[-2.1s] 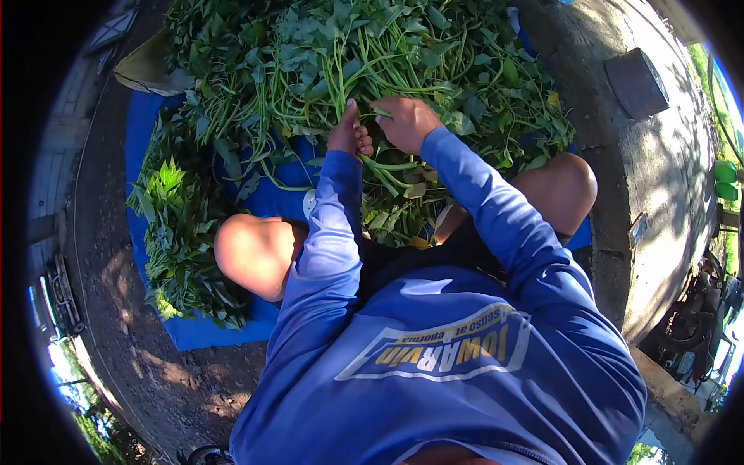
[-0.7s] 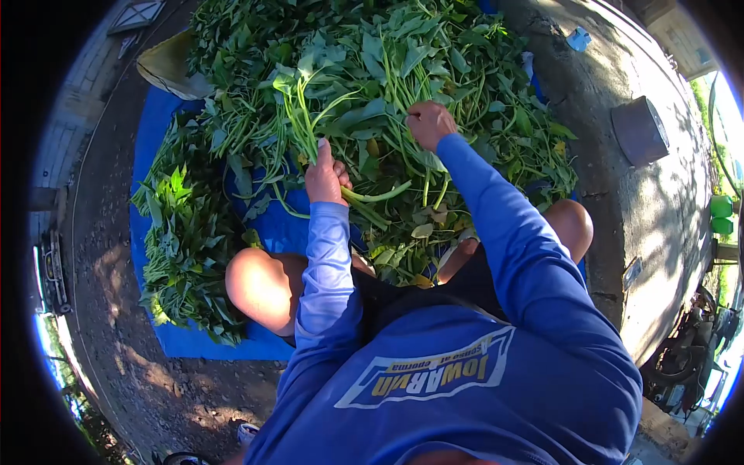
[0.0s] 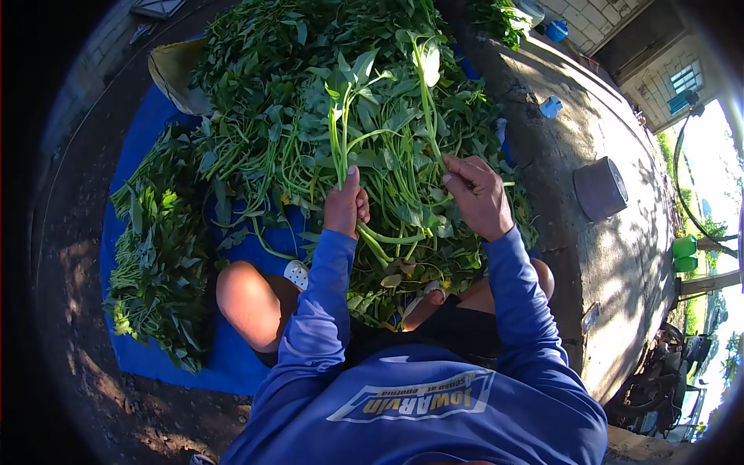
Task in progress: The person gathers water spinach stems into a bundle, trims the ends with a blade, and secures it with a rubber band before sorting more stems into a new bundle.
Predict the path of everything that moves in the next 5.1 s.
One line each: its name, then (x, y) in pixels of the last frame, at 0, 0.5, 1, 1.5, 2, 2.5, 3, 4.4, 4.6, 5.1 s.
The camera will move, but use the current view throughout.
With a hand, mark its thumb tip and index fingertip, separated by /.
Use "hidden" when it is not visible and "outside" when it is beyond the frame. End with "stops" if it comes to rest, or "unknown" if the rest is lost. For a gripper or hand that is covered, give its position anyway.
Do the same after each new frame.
bundle of water spinach stems: (343, 157) (347, 191) (349, 203) (345, 198) (333, 187) (345, 189) (308, 175) (313, 185) (315, 183) (338, 188)
water spinach stem: hidden hidden hidden hidden hidden hidden hidden (431, 136) (436, 115) (413, 149)
left hand: (352, 166)/(351, 196) (355, 197)/(363, 216) (358, 203)/(363, 221) (355, 193)/(359, 214) (347, 184)/(348, 209) (354, 183)/(351, 210) (318, 172)/(323, 196) (327, 184)/(330, 201) (331, 181)/(332, 202) (351, 184)/(352, 209)
right hand: (450, 180)/(447, 159) (391, 251)/(380, 239) (400, 239)/(395, 230) (417, 257)/(414, 251) (395, 323)/(408, 317) (391, 267)/(383, 254) (469, 215)/(468, 208) (422, 114)/(422, 109) (432, 93)/(440, 91) (398, 129)/(407, 116)

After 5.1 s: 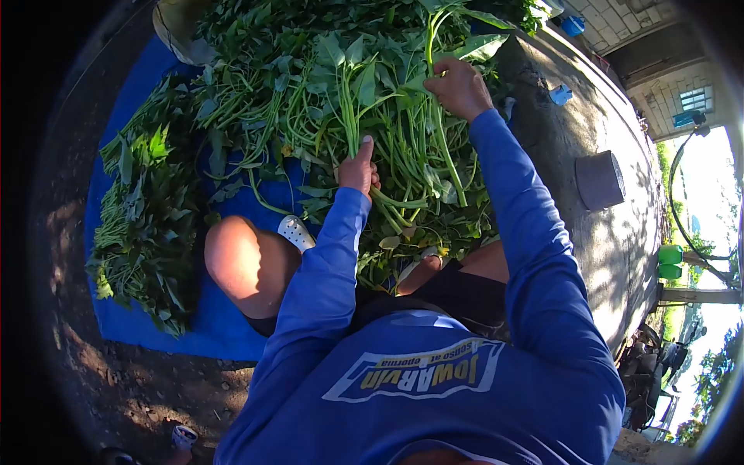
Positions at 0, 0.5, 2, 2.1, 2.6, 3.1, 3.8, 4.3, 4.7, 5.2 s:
bundle of water spinach stems: (353, 137) (358, 153) (349, 149) (350, 150) (353, 148) (356, 148) (357, 151) (352, 159) (366, 152) (348, 153)
water spinach stem: (437, 107) (370, 156) hidden hidden hidden hidden hidden hidden hidden hidden
water spinach stem: hidden hidden (453, 137) (453, 139) (456, 127) (469, 117) hidden hidden hidden hidden
left hand: (368, 135)/(366, 161) (379, 162)/(378, 179) (372, 153)/(369, 166) (373, 154)/(370, 165) (375, 155)/(372, 165) (378, 156)/(374, 163) (368, 158)/(370, 176) (371, 158)/(366, 174) (386, 158)/(377, 169) (369, 154)/(364, 165)
right hand: (426, 84)/(435, 74) (361, 151)/(362, 143) (464, 164)/(448, 143) (463, 161)/(448, 143) (467, 143)/(458, 144) (467, 150)/(462, 145) (384, 196)/(388, 182) (465, 163)/(471, 151) (390, 193)/(391, 185) (392, 247)/(388, 233)

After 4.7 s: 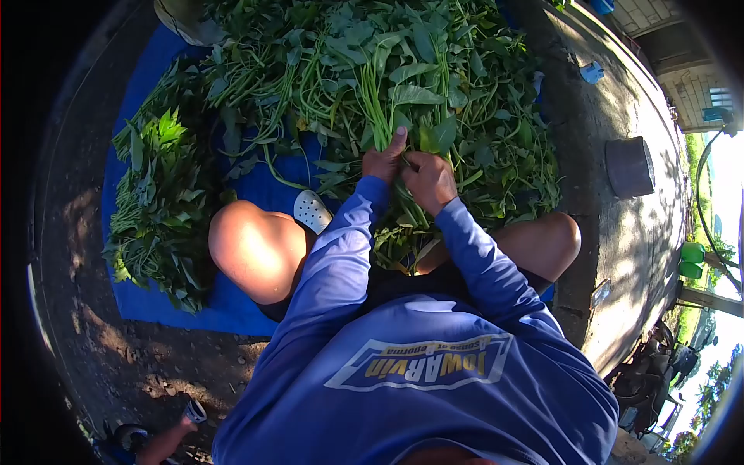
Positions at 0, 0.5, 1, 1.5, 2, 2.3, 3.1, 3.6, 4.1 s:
bundle of water spinach stems: (381, 126) (362, 127) (375, 120) (344, 112) (339, 115) (325, 104) (352, 105) (361, 112) (367, 119)
water spinach stem: hidden hidden hidden hidden hidden hidden (495, 98) (510, 99) (507, 92)
left hand: (403, 132)/(395, 144) (385, 127)/(381, 139) (399, 127)/(389, 136) (369, 115)/(361, 124) (364, 111)/(354, 123) (350, 99)/(339, 112) (380, 117)/(374, 123) (386, 125)/(382, 129) (388, 132)/(388, 136)
right hand: (407, 170)/(408, 161) (407, 229)/(402, 215) (479, 201)/(461, 175) (514, 187)/(518, 172) (424, 217)/(428, 212) (487, 154)/(488, 147) (496, 97)/(489, 92) (518, 96)/(508, 88) (515, 95)/(508, 92)

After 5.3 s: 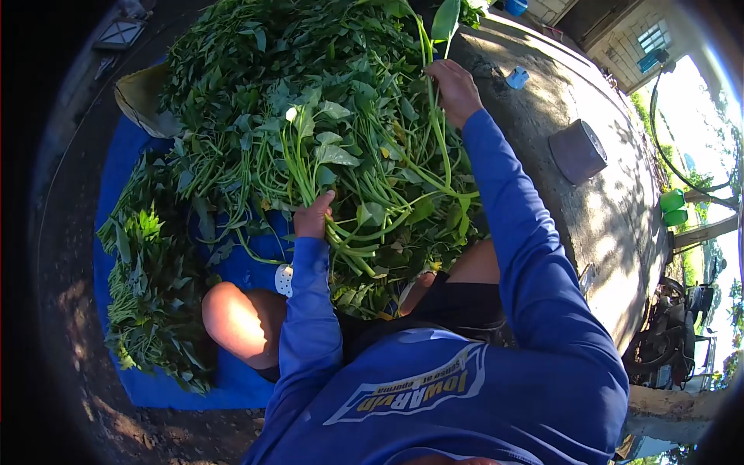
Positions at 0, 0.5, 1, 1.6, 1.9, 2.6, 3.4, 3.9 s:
bundle of water spinach stems: (307, 186) (292, 187) (307, 186) (305, 193) (308, 192) (319, 192) (318, 185) (320, 199)
water spinach stem: (434, 110) (436, 116) (348, 185) hidden hidden hidden hidden hidden
water spinach stem: hidden hidden hidden (371, 204) (374, 211) (415, 189) (505, 113) hidden
left hand: (329, 192)/(329, 201) (315, 192)/(309, 194) (328, 185)/(328, 192) (327, 191)/(326, 199) (331, 194)/(330, 197) (340, 193)/(342, 197) (344, 192)/(340, 193) (334, 206)/(353, 218)
right hand: (426, 71)/(423, 76) (427, 68)/(433, 74) (325, 155)/(328, 150) (391, 219)/(391, 224) (383, 214)/(373, 213) (420, 192)/(409, 186) (499, 99)/(500, 90) (350, 231)/(349, 216)

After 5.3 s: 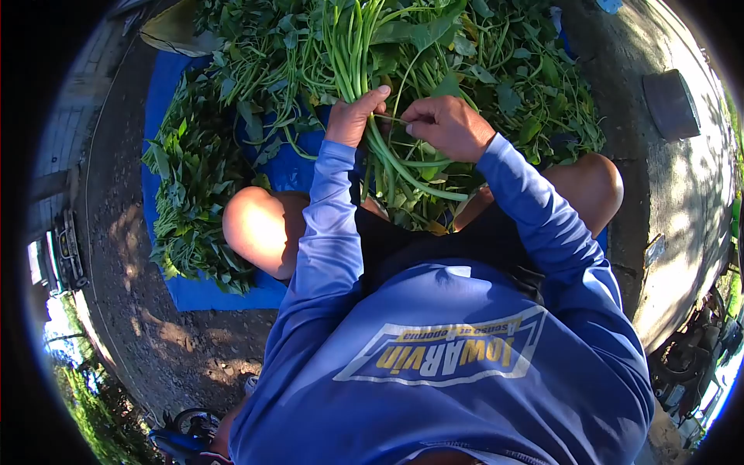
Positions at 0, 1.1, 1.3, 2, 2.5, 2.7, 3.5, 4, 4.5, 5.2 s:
bundle of water spinach stems: (352, 84) (321, 66) (328, 66) (338, 66) (297, 79) (281, 85) (331, 75) (334, 82) (349, 79) (360, 92)
water spinach stem: hidden hidden hidden hidden hidden hidden (494, 37) (469, 25) outside (395, 118)
water spinach leaf: (430, 35) (401, 247) (513, 176) (510, 79) (546, 116) (633, 81) hidden hidden hidden hidden
left hand: (382, 87)/(378, 95) (341, 56)/(339, 73) (343, 67)/(344, 86) (363, 85)/(355, 93) (306, 71)/(315, 90) (289, 69)/(297, 88) (361, 71)/(359, 84) (364, 80)/(365, 91) (381, 81)/(379, 94) (373, 91)/(385, 103)
right hand: (411, 130)/(408, 121) (419, 263)/(425, 254) (500, 104)/(496, 114) (460, 80)/(438, 73) (516, 114)/(486, 116) (601, 79)/(593, 84) (499, 50)/(497, 39) (487, 55)/(478, 42) (516, 23)/(519, 5) (408, 139)/(410, 128)

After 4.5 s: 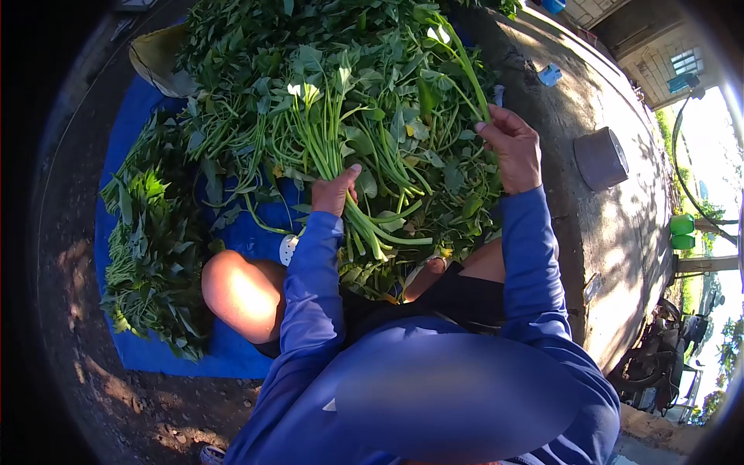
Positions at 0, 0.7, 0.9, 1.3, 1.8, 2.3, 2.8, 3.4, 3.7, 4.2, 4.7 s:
bundle of water spinach stems: (329, 160) (333, 173) (339, 180) (307, 169) (315, 167) (329, 164) (335, 171) (339, 175) (334, 175) (285, 166) (267, 170)
water spinach stem: (472, 79) (362, 200) hidden hidden hidden hidden hidden hidden hidden hidden hidden
water spinach stem: hidden hidden hidden hidden (392, 109) (449, 87) (355, 179) hidden hidden hidden hidden
left hand: (358, 166)/(352, 178) (346, 174)/(353, 185) (363, 188)/(359, 202) (325, 164)/(327, 177) (332, 167)/(335, 181) (350, 162)/(351, 180) (346, 172)/(362, 186) (364, 181)/(360, 196) (359, 184)/(353, 199) (306, 166)/(303, 172) (289, 165)/(288, 173)
right hand: (480, 126)/(483, 108) (374, 220)/(373, 209) (366, 234)/(367, 213) (378, 181)/(373, 181) (396, 130)/(398, 123) (456, 118)/(455, 108) (377, 212)/(376, 202) (366, 214)/(365, 209) (358, 217)/(354, 211) (375, 177)/(383, 177) (386, 126)/(382, 130)

